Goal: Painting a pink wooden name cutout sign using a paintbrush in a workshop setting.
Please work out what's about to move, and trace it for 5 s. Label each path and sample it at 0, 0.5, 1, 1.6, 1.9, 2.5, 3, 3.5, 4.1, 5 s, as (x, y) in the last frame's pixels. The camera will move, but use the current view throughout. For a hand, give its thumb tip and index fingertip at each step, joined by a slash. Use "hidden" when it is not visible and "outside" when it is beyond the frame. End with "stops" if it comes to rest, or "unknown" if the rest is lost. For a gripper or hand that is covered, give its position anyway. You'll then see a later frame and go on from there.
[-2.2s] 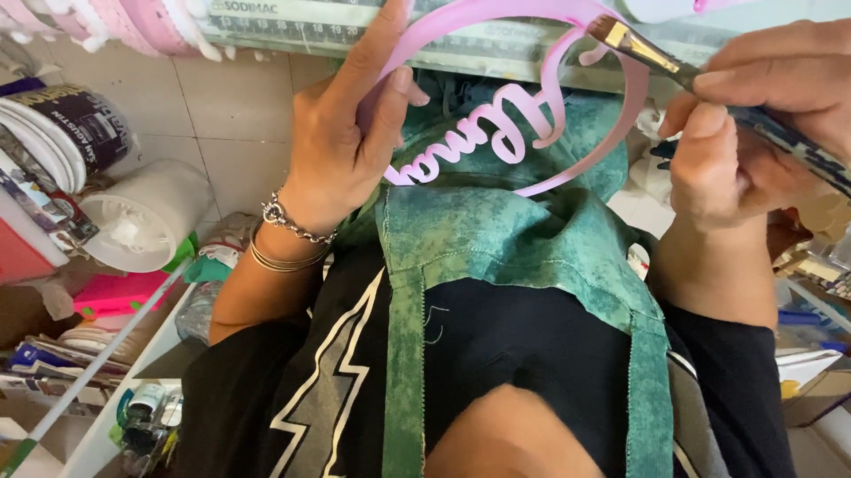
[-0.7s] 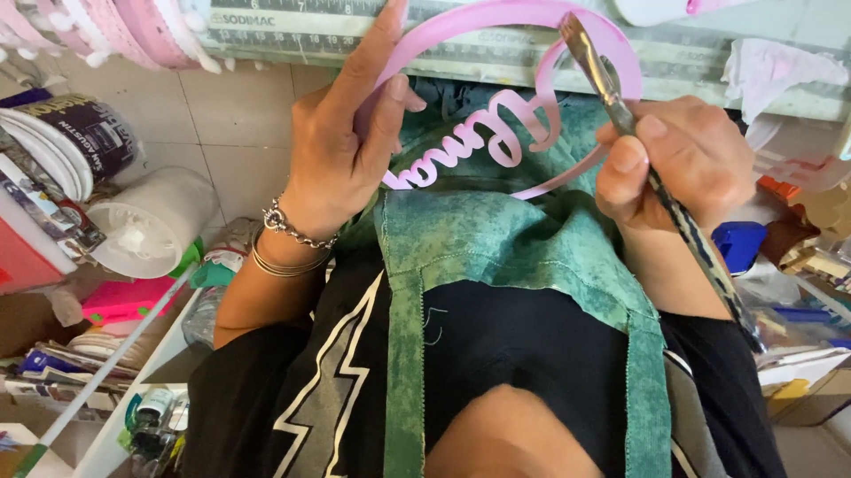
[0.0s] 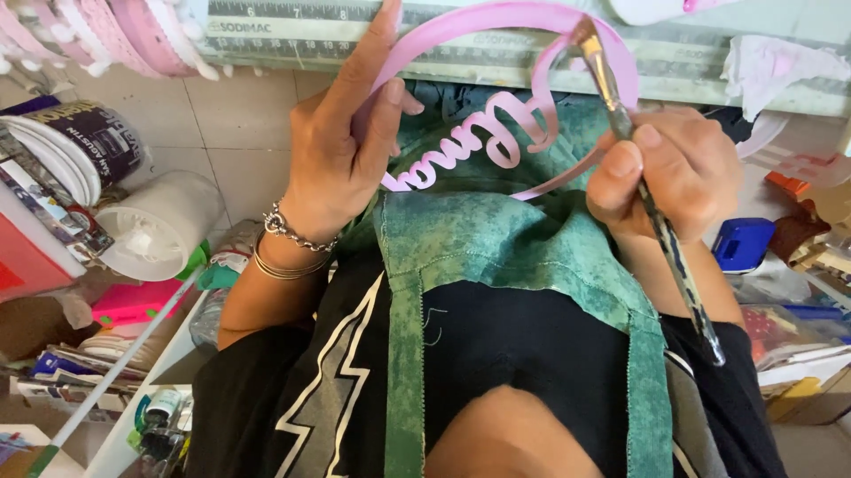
flat paintbrush with dark worn handle: (648, 194) (639, 199) (631, 217) (632, 230) (623, 230) (636, 234) (667, 235) (785, 152) (785, 156) (796, 151)
right hand: (621, 153)/(625, 146) (616, 161)/(640, 149) (607, 184)/(622, 166) (590, 192)/(598, 177) (588, 193)/(593, 177) (592, 196)/(591, 188) (634, 186)/(624, 198) (756, 124)/(772, 101) (763, 118)/(774, 104) (776, 117)/(782, 101)

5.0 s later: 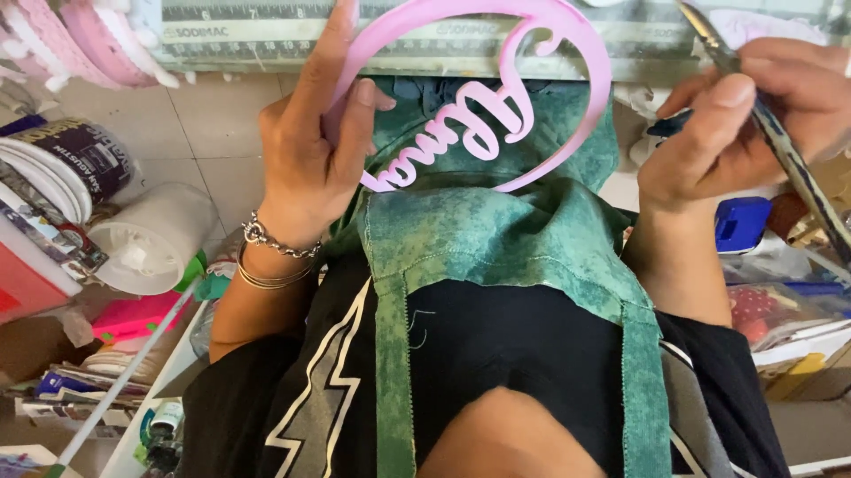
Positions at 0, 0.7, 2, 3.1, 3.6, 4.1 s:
pink wooden name sign: (473, 109) (466, 107) (462, 112) stops
flat paintbrush with dark worn handle: (769, 125) (742, 149) (625, 205) (666, 131) (660, 120) (655, 115)
right hand: (746, 91)/(752, 75) (732, 136)/(727, 98) (568, 171)/(574, 151) (601, 127)/(594, 112) (608, 118)/(600, 97) (605, 113)/(604, 87)

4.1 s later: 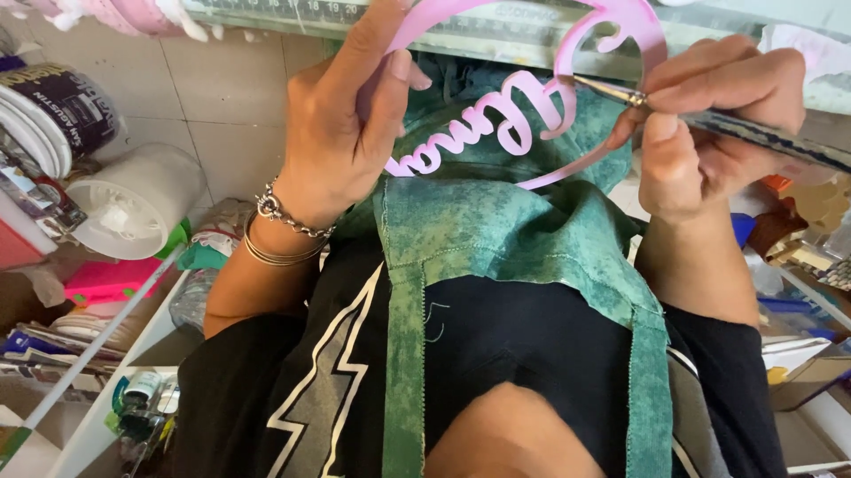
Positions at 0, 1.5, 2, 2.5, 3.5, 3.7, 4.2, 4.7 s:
flat paintbrush with dark worn handle: (721, 125) (729, 170) (644, 207) (615, 216) (617, 218) (606, 218) (569, 225) (571, 230)
right hand: (669, 118)/(666, 91) (685, 151)/(670, 122) (581, 168)/(586, 147) (565, 173)/(571, 158) (566, 177)/(574, 158) (562, 185)/(578, 167) (542, 179)/(548, 172) (551, 187)/(548, 178)

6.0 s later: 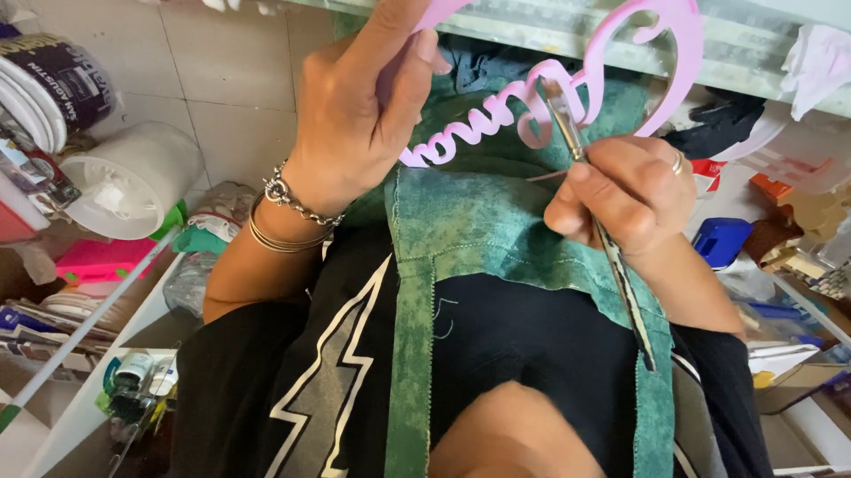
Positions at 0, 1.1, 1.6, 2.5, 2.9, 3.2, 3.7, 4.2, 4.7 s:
flat paintbrush with dark worn handle: (600, 223) (624, 229) (606, 234) (593, 232) (586, 226) (593, 239) (590, 228) (586, 221) (598, 235)
right hand: (574, 179)/(580, 175) (580, 178)/(602, 161) (571, 183)/(591, 170) (566, 189)/(583, 175) (559, 185)/(577, 176) (564, 191)/(580, 183) (565, 187)/(583, 179) (559, 183)/(576, 173) (569, 184)/(584, 175)

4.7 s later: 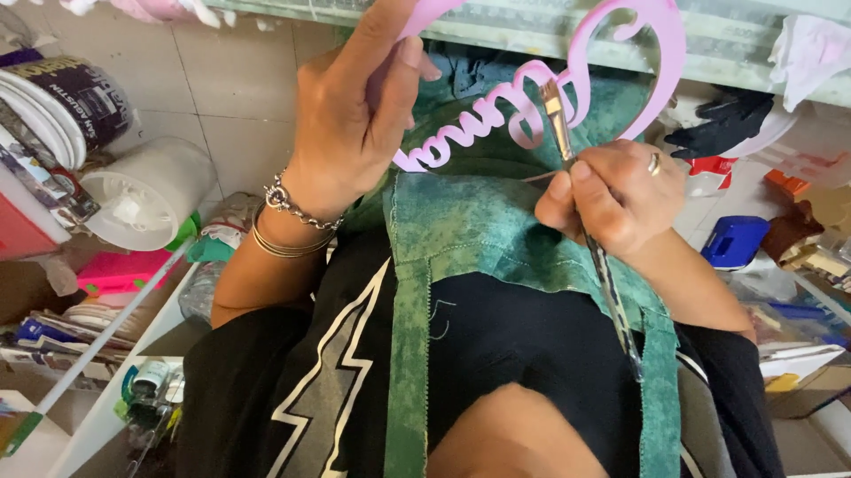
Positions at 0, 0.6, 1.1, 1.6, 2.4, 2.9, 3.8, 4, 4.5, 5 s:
flat paintbrush with dark worn handle: (590, 231) (677, 218) (633, 173) (649, 190) (659, 183) (690, 203) (828, 142) (837, 140) (839, 151) (665, 174)
right hand: (560, 181)/(574, 171) (635, 179)/(658, 174) (611, 144)/(636, 135) (611, 156)/(632, 133) (620, 154)/(631, 139) (634, 148)/(638, 135) (800, 85)/(822, 72) (802, 77)/(819, 59) (799, 97)/(807, 86) (632, 143)/(651, 125)

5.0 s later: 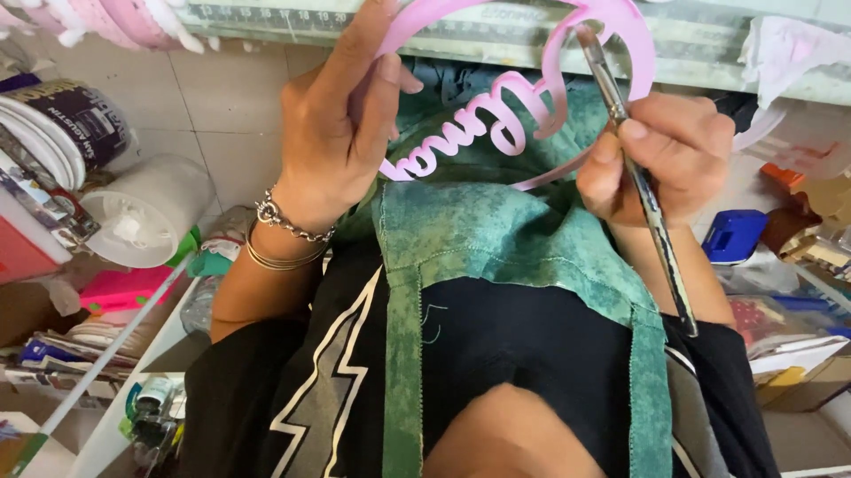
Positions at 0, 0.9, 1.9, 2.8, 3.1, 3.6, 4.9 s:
flat paintbrush with dark worn handle: (640, 178) (646, 182) (733, 170) (771, 179) (819, 134) (809, 137) (739, 177)
right hand: (606, 149)/(624, 131) (607, 146)/(614, 131) (666, 138)/(681, 113) (735, 129)/(723, 118) (794, 94)/(809, 71) (769, 91)/(787, 66) (678, 130)/(678, 114)

